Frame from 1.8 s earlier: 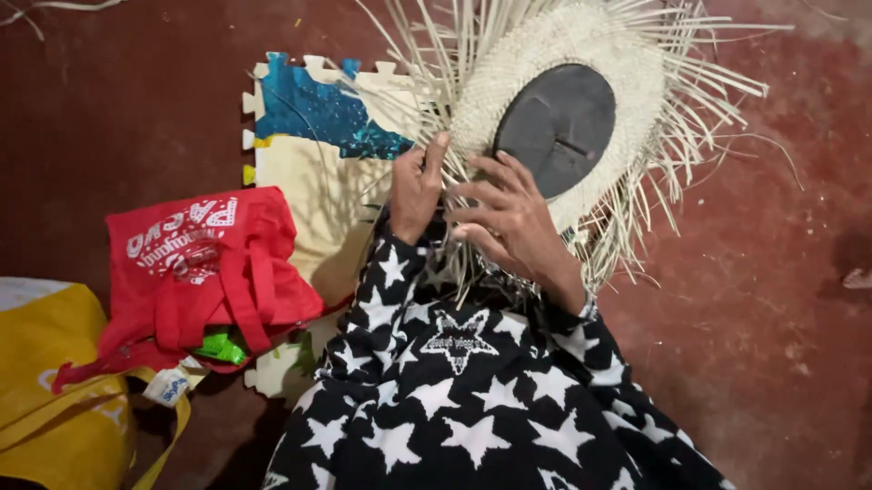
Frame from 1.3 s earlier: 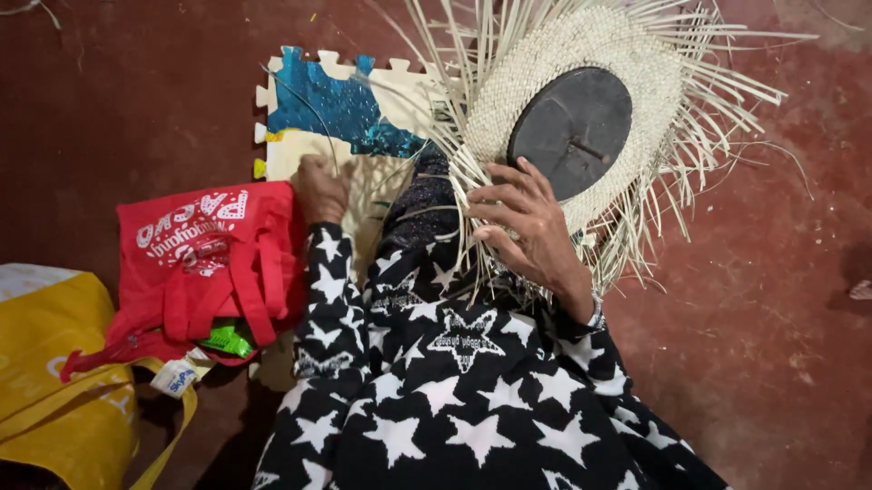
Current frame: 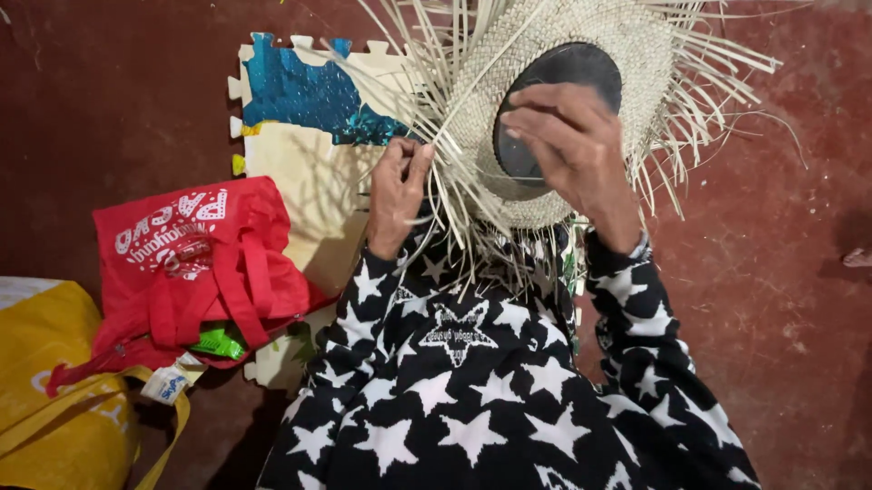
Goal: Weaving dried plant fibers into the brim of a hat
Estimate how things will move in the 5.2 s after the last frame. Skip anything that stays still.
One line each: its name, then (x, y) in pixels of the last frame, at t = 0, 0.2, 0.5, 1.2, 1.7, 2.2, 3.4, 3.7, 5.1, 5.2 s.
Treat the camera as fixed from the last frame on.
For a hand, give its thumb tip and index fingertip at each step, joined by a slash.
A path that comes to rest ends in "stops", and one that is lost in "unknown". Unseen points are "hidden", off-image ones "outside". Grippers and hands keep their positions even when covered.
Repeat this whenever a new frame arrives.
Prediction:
left hand: (428, 146)/(427, 158) (423, 153)/(421, 162) (413, 158)/(421, 159) (377, 155)/(371, 127) (416, 152)/(421, 144) (423, 149)/(430, 156) (424, 154)/(437, 145) (430, 147)/(438, 150) (431, 152)/(440, 150) (436, 143)/(446, 137)
right hand: (510, 123)/(510, 111) (469, 150)/(459, 147) (461, 150)/(440, 136) (447, 135)/(431, 120) (446, 131)/(436, 124) (445, 129)/(433, 124) (439, 151)/(434, 142) (445, 156)/(444, 154) (439, 133)/(434, 92) (445, 133)/(448, 126)

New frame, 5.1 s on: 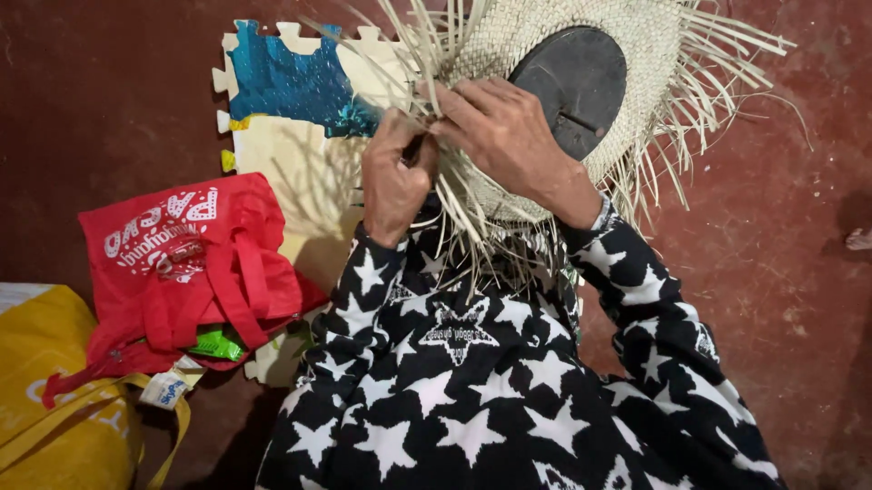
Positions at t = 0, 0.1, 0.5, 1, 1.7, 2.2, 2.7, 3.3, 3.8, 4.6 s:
left hand: (425, 144)/(434, 143) (430, 136)/(440, 129) (439, 127)/(437, 135) (434, 135)/(442, 130) (438, 108)/(441, 116) (449, 121)/(440, 131) (424, 169)/(421, 164) (446, 123)/(446, 132) (435, 131)/(437, 126) (437, 130)/(429, 138)
right hand: (433, 125)/(426, 81) (439, 124)/(442, 117) (448, 137)/(445, 132) (432, 134)/(437, 117) (482, 153)/(472, 140) (448, 181)/(468, 97) (429, 208)/(436, 162) (438, 219)/(443, 176) (457, 142)/(443, 118) (404, 185)/(378, 195)

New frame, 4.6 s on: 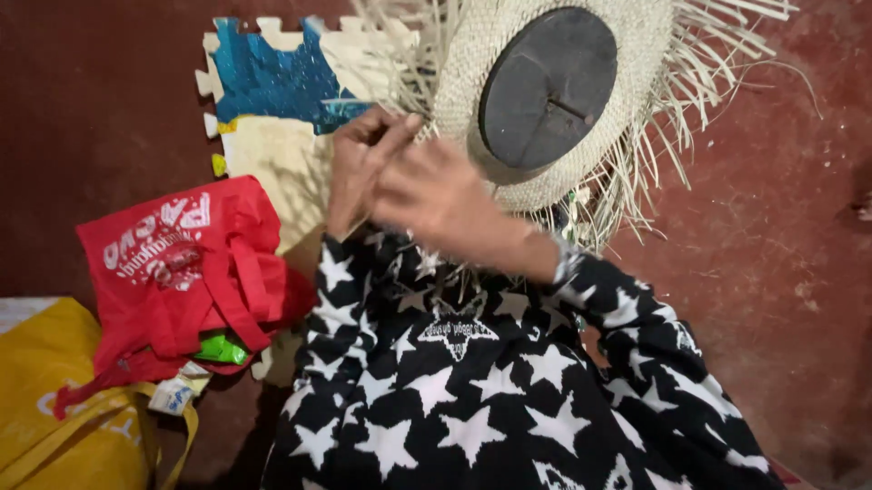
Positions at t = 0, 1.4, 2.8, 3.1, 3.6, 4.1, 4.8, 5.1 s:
left hand: (420, 125)/(412, 134) (409, 133)/(418, 146) (413, 134)/(419, 135) (408, 143)/(421, 132) (414, 126)/(423, 127) (426, 132)/(424, 129) (418, 125)/(420, 130) (420, 121)/(423, 113)
right hand: (387, 185)/(360, 197) (440, 92)/(463, 93) (411, 120)/(417, 113) (421, 127)/(421, 123) (434, 146)/(434, 144) (408, 122)/(414, 102) (408, 117)/(414, 107) (413, 115)/(417, 94)

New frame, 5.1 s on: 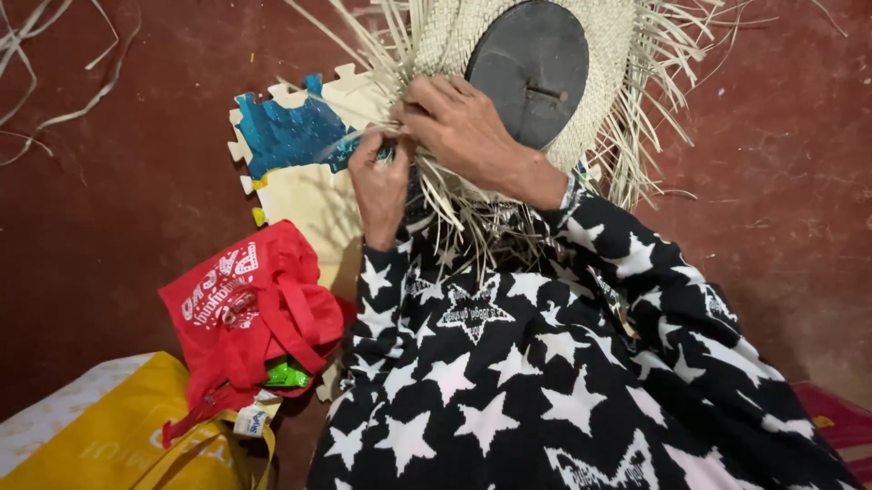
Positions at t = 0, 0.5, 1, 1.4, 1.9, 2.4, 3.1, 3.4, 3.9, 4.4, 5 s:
left hand: (409, 138)/(410, 131) (409, 130)/(415, 147) (410, 123)/(394, 119) (412, 123)/(391, 156) (417, 127)/(410, 155) (401, 222)/(403, 116) (409, 131)/(411, 137) (413, 127)/(419, 134) (411, 133)/(408, 122) (405, 114)/(404, 135) (402, 135)/(401, 169)
right hand: (402, 134)/(400, 115) (414, 132)/(431, 133) (454, 116)/(437, 95) (450, 116)/(445, 80) (435, 105)/(426, 115) (397, 127)/(374, 125) (429, 118)/(420, 118) (439, 147)/(430, 131) (413, 137)/(404, 111) (390, 172)/(402, 173) (438, 103)/(433, 83)

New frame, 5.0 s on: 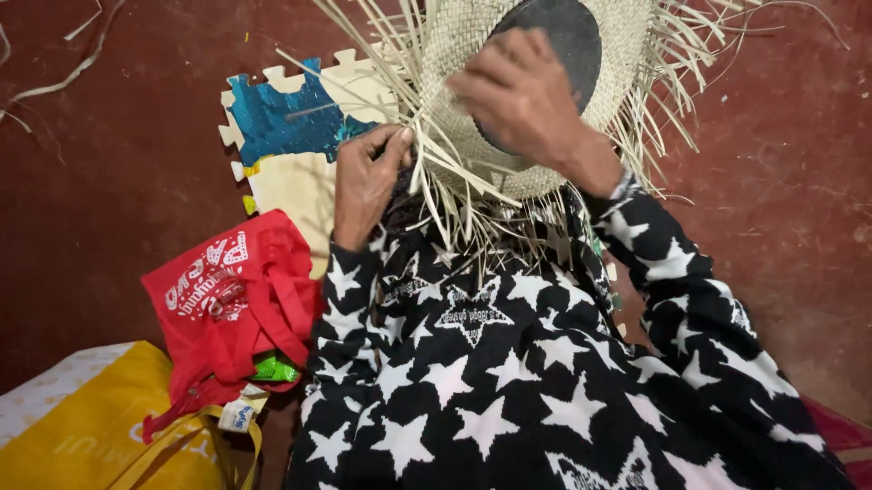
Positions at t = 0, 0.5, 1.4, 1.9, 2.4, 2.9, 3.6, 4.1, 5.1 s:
left hand: (409, 129)/(406, 165) (411, 135)/(417, 151) (404, 131)/(414, 139) (411, 131)/(408, 122) (410, 118)/(420, 127) (415, 115)/(416, 121) (419, 112)/(422, 119) (423, 111)/(424, 114) (426, 116)/(415, 113)
right hand: (447, 98)/(444, 76) (418, 132)/(413, 113) (409, 127)/(401, 117) (399, 118)/(401, 99) (428, 122)/(418, 118) (414, 102)/(422, 87) (410, 91)/(415, 90) (415, 97)/(424, 90) (429, 128)/(426, 95)

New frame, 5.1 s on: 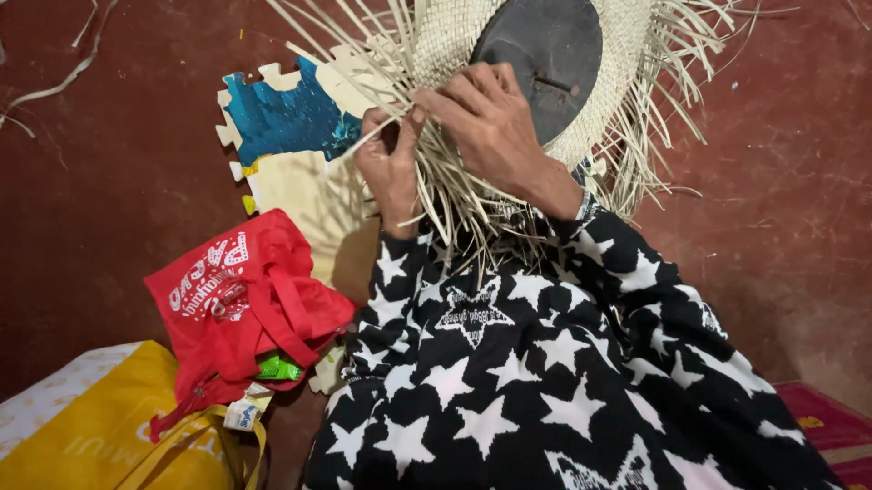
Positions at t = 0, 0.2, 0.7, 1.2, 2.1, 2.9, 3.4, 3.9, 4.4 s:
left hand: (418, 114)/(407, 110) (419, 118)/(414, 116) (405, 104)/(391, 132) (402, 120)/(408, 140) (400, 132)/(411, 128) (391, 123)/(410, 116) (403, 115)/(412, 117) (414, 109)/(416, 111) (395, 107)/(403, 132)
right hand: (422, 126)/(418, 92) (435, 106)/(412, 94) (379, 198)/(386, 197) (423, 114)/(427, 84) (401, 111)/(405, 102) (413, 120)/(407, 114) (398, 77)/(392, 89) (394, 93)/(405, 86) (394, 89)/(403, 78)

